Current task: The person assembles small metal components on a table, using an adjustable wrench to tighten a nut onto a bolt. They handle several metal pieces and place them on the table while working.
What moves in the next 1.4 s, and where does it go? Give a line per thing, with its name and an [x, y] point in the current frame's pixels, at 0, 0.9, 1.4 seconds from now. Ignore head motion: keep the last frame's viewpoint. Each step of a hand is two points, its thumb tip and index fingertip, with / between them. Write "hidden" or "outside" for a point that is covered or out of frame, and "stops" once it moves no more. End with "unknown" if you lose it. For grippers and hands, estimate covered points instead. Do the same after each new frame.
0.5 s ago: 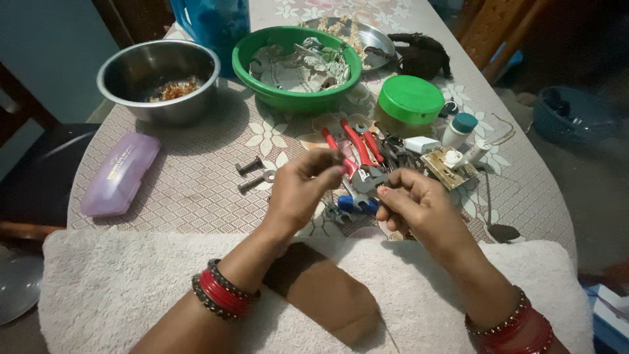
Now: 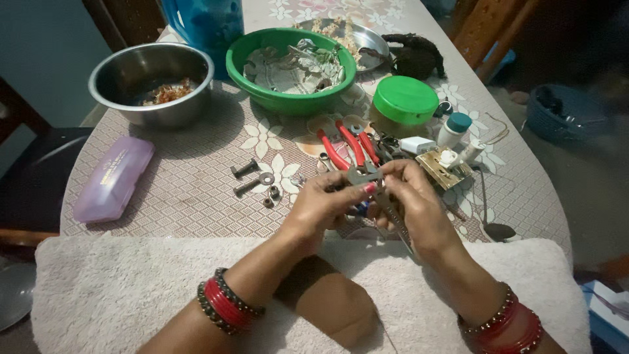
metal adjustable wrench: [382, 200] [371, 191] [371, 189]
left hand: [365, 189]/[367, 188] [355, 177]/[361, 176] [356, 176]/[358, 173]
right hand: [392, 180]/[383, 176] [371, 191]/[364, 196] [372, 189]/[366, 203]

